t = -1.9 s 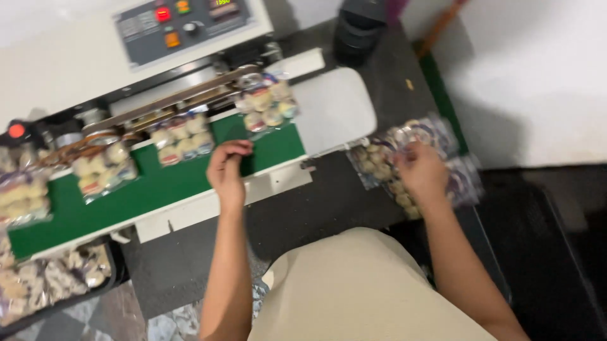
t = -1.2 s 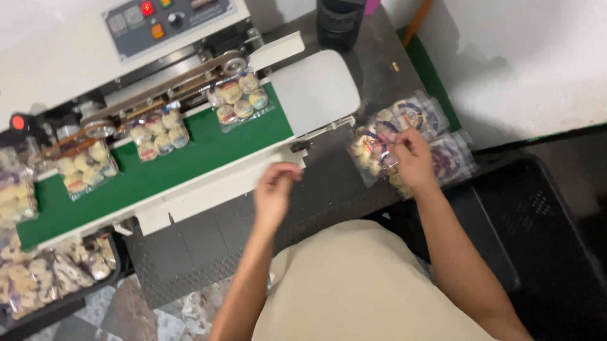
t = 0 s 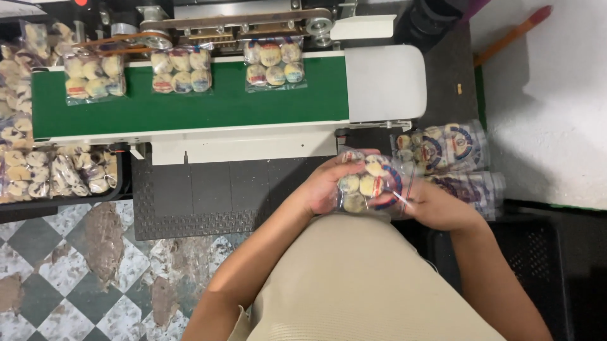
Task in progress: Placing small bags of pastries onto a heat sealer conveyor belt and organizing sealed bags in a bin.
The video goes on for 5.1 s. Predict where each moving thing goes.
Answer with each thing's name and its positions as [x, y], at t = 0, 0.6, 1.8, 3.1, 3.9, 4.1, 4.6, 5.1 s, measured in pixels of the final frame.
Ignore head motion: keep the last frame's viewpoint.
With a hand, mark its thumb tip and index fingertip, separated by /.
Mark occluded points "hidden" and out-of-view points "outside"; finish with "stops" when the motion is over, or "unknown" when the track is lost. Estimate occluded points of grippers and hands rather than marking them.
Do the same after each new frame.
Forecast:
clear bag of pastries: [377, 186] [362, 180] [365, 170] [366, 161] [374, 176] [387, 180] [380, 178] [383, 182]
small round pastry: hidden hidden hidden [427, 164] [419, 178] [409, 169] hidden hidden
left hand: [365, 165]/[379, 155] [354, 162]/[368, 149] [358, 147]/[373, 141] [347, 154]/[364, 131] [356, 157]/[378, 141] [370, 171]/[384, 153] [373, 170]/[381, 155] [383, 168]/[387, 158]
right hand: [387, 203]/[373, 206] [384, 203]/[363, 200] [375, 184]/[376, 145] [431, 174]/[420, 146] [424, 192]/[438, 182] [412, 172]/[423, 163] [412, 178]/[430, 157] [403, 177]/[402, 171]

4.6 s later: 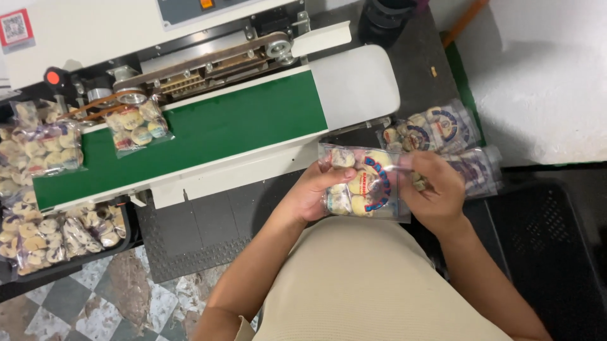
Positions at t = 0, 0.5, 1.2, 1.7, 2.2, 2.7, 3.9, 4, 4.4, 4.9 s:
clear bag of pastries: [363, 183] [366, 187] [369, 182] [377, 199] [380, 201] [386, 203] [342, 141] [339, 131] [332, 99] [326, 67]
left hand: [358, 175]/[365, 157] [364, 173]/[369, 161] [365, 171]/[375, 157] [374, 211]/[376, 187] [373, 204]/[377, 184] [383, 210]/[387, 192] [298, 130]/[292, 133] [297, 125]/[302, 112] [289, 105]/[298, 96] [290, 63]/[278, 68]
right hand: [395, 176]/[407, 152] [387, 176]/[385, 171] [390, 206]/[394, 197] [388, 233]/[388, 221] [396, 227]/[397, 221] [391, 220]/[398, 210] [368, 114]/[391, 113] [366, 107]/[368, 109] [355, 86]/[350, 81] [345, 27]/[345, 32]

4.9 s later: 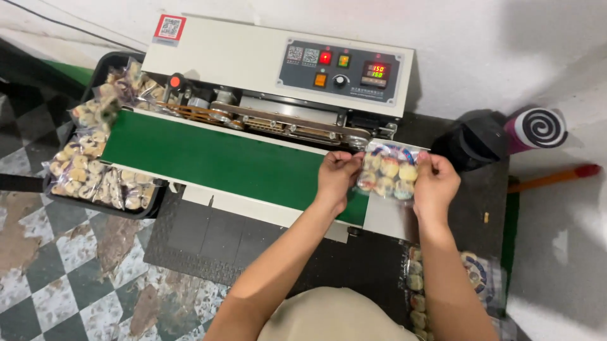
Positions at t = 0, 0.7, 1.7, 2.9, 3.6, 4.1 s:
clear bag of pastries: [390, 172] [345, 178] stops
heap of bagged pastries: [93, 152] [93, 152] [93, 152] [108, 115] [120, 116] [141, 126]
left hand: [362, 159]/[349, 157] [223, 283]/[225, 273] outside [63, 121]/[57, 87] [82, 102]/[90, 73] [86, 98]/[88, 69]
right hand: [425, 154]/[422, 157] [407, 151]/[407, 154] [116, 186]/[129, 168] [126, 80]/[145, 74] [146, 105]/[165, 106] [199, 140]/[208, 143]

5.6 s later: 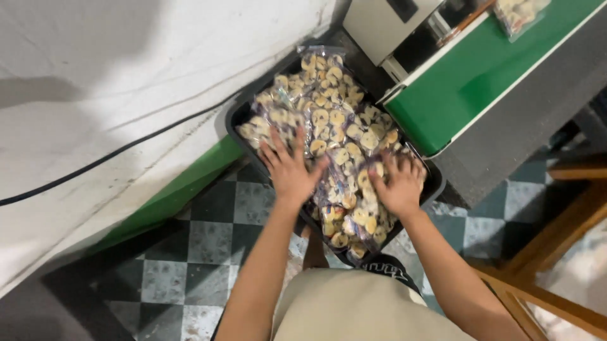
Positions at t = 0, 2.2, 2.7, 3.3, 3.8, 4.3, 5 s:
heap of bagged pastries: [332, 152] [365, 192] stops
left hand: [329, 159]/[300, 127] [549, 243]/[533, 246] outside outside outside outside outside
right hand: [370, 174]/[383, 153] outside outside outside outside outside outside

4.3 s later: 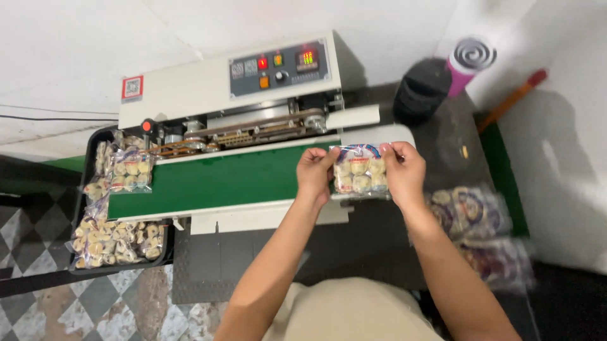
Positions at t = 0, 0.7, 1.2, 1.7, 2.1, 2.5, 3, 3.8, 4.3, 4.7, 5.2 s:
clear bag of pastries: [360, 171] [259, 159] stops
clear bag of pastries: [467, 212] [467, 212] [447, 214] [435, 221] [387, 244] [372, 226] [350, 189] [340, 157] [301, 138] stops
clear bag of pastries: hidden hidden hidden hidden [468, 213] [468, 213] [468, 213] [468, 213] [460, 207] [448, 205] [448, 224]
left hand: [336, 151]/[324, 156] [282, 166]/[279, 166] [273, 168]/[269, 168] [318, 216]/[321, 215] [368, 229]/[371, 237] [340, 220]/[334, 220] [322, 189]/[321, 187] [296, 172]/[295, 170] [284, 173]/[286, 171] [280, 180]/[282, 177] [364, 254]/[370, 242]
right hand: [386, 147]/[387, 149] [365, 124]/[368, 125] [451, 222]/[468, 214] [431, 234]/[439, 231] [409, 235]/[415, 234] [395, 221]/[405, 225] [368, 187]/[371, 183] [352, 118]/[358, 121] [468, 204]/[486, 200] [469, 206]/[475, 207] [465, 226]/[476, 234]

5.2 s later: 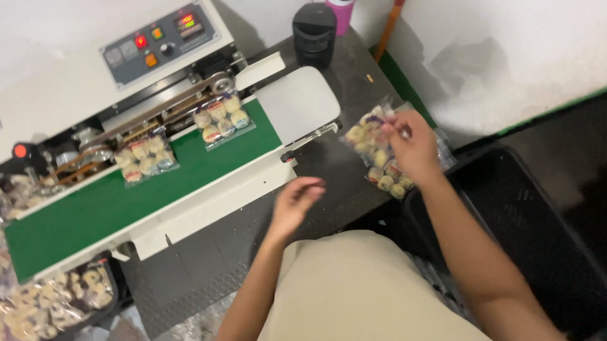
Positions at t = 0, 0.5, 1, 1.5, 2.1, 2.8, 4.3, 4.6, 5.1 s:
clear bag of pastries: [374, 135] [320, 182] [307, 195] [297, 187] [294, 193] [288, 183] [296, 190] [287, 182] [294, 186]
left hand: [314, 189]/[315, 177] [308, 182]/[314, 164] [290, 189]/[297, 180] [296, 206]/[291, 179] [284, 203]/[289, 178] [271, 182]/[283, 166] [283, 186]/[290, 172] [276, 183]/[281, 168] [273, 182]/[291, 169]
right hand: [385, 127]/[396, 129] [340, 164]/[331, 159] [316, 193]/[300, 166] [297, 178]/[282, 164] [306, 196]/[288, 176] [305, 171]/[298, 152] [297, 189]/[288, 176] [301, 170]/[298, 162] [304, 172]/[305, 149]

